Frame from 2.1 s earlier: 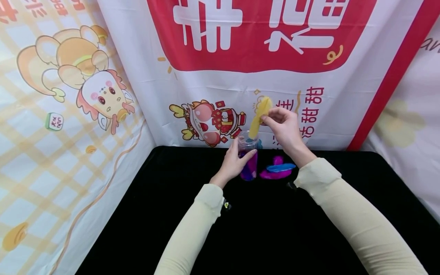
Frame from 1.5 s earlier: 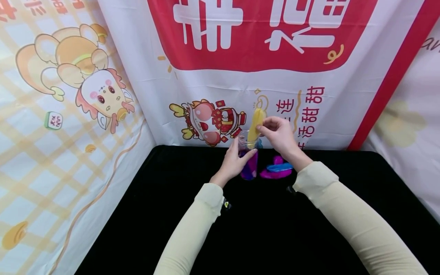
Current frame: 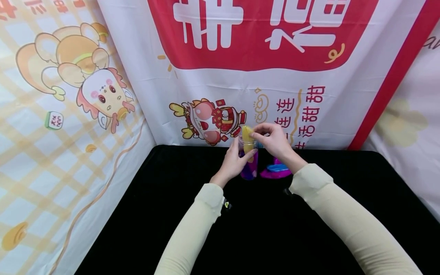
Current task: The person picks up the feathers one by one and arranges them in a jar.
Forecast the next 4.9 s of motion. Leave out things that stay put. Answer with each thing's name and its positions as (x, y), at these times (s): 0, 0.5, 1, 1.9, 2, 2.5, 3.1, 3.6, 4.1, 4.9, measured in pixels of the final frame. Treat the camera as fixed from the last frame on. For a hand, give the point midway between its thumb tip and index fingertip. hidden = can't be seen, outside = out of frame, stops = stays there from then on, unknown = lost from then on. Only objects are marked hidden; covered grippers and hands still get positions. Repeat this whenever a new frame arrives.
yellow feather: (248, 143) (247, 165) stops
right hand: (247, 133) (250, 132) (258, 134) (270, 140) (271, 141) (274, 151) (280, 160) (287, 162) (286, 164) (282, 157)

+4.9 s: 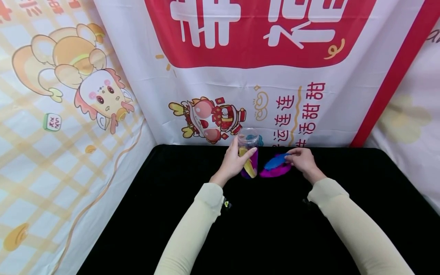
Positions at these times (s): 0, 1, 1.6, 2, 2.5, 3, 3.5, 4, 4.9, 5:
blue feather: (276, 161) (277, 155) (276, 148) (275, 145) (269, 140) (266, 136) (265, 129) (259, 122) (254, 130) (254, 130)
right hand: (282, 155) (283, 145) (282, 139) (281, 135) (274, 130) (269, 123) (268, 114) (264, 108) (256, 115) (256, 117)

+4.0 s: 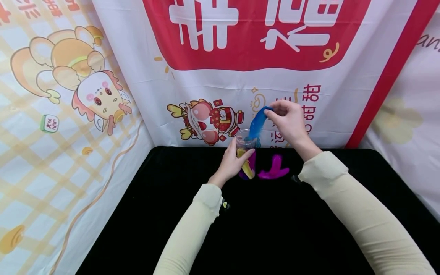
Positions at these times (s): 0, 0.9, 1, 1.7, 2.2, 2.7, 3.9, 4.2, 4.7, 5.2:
blue feather: (257, 123) (252, 131) (252, 132) (251, 138) (249, 141) (246, 169) stops
right hand: (262, 109) (254, 117) (254, 119) (253, 125) (250, 129) (246, 133) (263, 134) (267, 137) (275, 140) (278, 144)

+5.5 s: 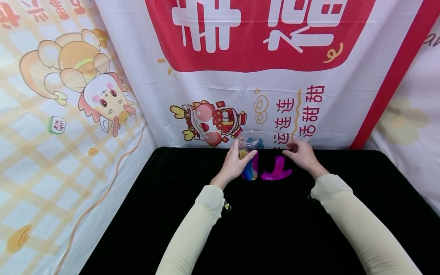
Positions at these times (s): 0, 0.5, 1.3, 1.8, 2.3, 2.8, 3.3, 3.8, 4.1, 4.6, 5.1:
magenta feather: (279, 167) (279, 167) (279, 167) (278, 165) (277, 166) (277, 165) (278, 163) (281, 162) (282, 160) (284, 154) (285, 150)
right hand: (281, 149) (281, 153) (279, 161) (278, 164) (278, 164) (276, 164) (276, 162) (278, 159) (281, 158) (282, 151) (282, 147)

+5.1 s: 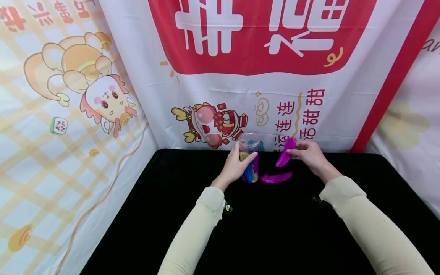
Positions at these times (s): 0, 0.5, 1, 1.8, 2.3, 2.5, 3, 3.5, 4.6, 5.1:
magenta feather: (286, 153) (285, 147) (283, 141) (280, 136) (277, 132) (274, 130) (266, 127) (260, 125) (253, 140) (253, 142)
right hand: (283, 150) (282, 144) (280, 139) (278, 133) (275, 129) (273, 126) (264, 123) (258, 121) (249, 133) (249, 136)

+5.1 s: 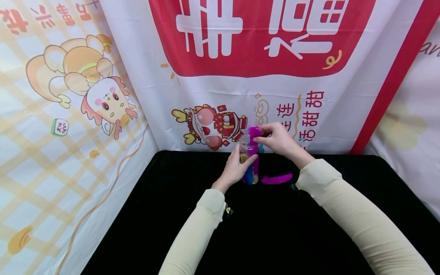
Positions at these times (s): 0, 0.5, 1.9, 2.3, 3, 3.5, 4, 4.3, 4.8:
magenta feather: (253, 144) (252, 146) (253, 169) stops
right hand: (249, 138) (248, 141) (260, 141) (269, 147) (280, 160) (284, 167) (289, 172) (290, 175) (285, 176)

